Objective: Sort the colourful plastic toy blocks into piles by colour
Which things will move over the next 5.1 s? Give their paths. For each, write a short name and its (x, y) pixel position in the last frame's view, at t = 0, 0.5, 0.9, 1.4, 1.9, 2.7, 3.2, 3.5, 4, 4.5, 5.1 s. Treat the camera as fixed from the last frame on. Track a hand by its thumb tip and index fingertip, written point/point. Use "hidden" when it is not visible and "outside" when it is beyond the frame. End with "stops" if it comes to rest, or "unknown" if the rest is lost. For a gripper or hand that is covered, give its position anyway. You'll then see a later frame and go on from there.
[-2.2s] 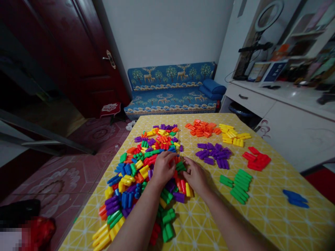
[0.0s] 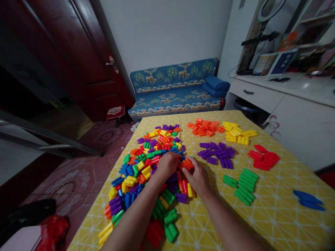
orange plastic block: (187, 164) (191, 167) (195, 169) (199, 170) (198, 168) (209, 137) (210, 122) (214, 124) stops
orange plastic block: hidden (181, 161) (180, 160) (178, 159) (176, 157) (177, 160) (178, 157) (177, 157) (184, 159) (219, 135) (216, 132)
left hand: (177, 160)/(183, 156) (178, 163)/(182, 156) (184, 167)/(187, 170) (183, 165)/(188, 164) (175, 158)/(177, 152) (180, 163)/(181, 158) (177, 162)/(181, 158) (174, 160)/(178, 158) (178, 161)/(181, 158) stops
right hand: (185, 167)/(185, 157) (184, 166)/(185, 157) (179, 172)/(180, 156) (173, 179)/(166, 176) (193, 166)/(195, 164) (209, 137)/(212, 134) (210, 123)/(211, 120) (198, 135)/(197, 134) (186, 162)/(185, 154) (220, 138)/(220, 134) (196, 160)/(190, 153)

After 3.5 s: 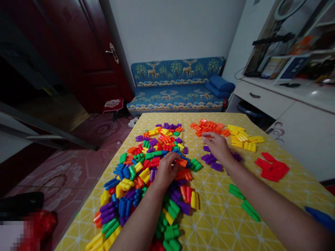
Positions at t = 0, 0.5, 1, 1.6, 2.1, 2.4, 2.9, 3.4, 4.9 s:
green plastic block: (196, 165) (196, 165) (196, 165) (195, 165) (210, 174) (219, 180) (234, 193) (243, 193) (243, 193)
orange plastic block: (181, 162) (189, 164) (224, 139) (224, 136) stops
orange plastic block: (187, 175) (187, 175) (187, 175) (187, 175) (188, 177) (199, 181) (199, 181) (195, 181) (192, 130)
left hand: (176, 164)/(181, 162) (180, 165)/(184, 162) (182, 163)/(184, 160) (180, 163)/(183, 162) (188, 167)/(189, 166) (187, 168)/(187, 169) (185, 169)/(187, 168) (188, 178)/(188, 170) (179, 159)/(181, 153)
right hand: (204, 138)/(202, 136) (189, 167)/(189, 157) (225, 142)/(225, 137) (199, 164)/(193, 156) (190, 179)/(183, 169) (218, 176)/(215, 173) (223, 189)/(223, 188) (194, 183)/(187, 175) (184, 152)/(181, 149)

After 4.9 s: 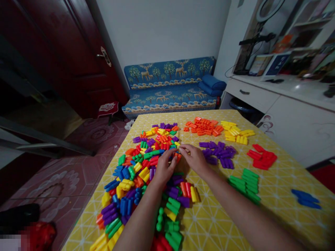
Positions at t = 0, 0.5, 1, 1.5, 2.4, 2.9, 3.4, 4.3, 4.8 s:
blue plastic block: hidden (183, 160) (177, 160) (173, 155) (179, 157) (326, 212) (312, 208) (291, 201) hidden
left hand: (177, 157)/(179, 150) (174, 156)/(176, 151) (172, 155)/(174, 150) (164, 157)/(168, 149) (171, 161)/(175, 151) (172, 160)/(175, 153) stops
right hand: (181, 149)/(178, 147) (183, 161)/(184, 158) (180, 164)/(178, 162) (180, 166)/(178, 168) (181, 161)/(178, 155) (303, 202)/(307, 202) unknown

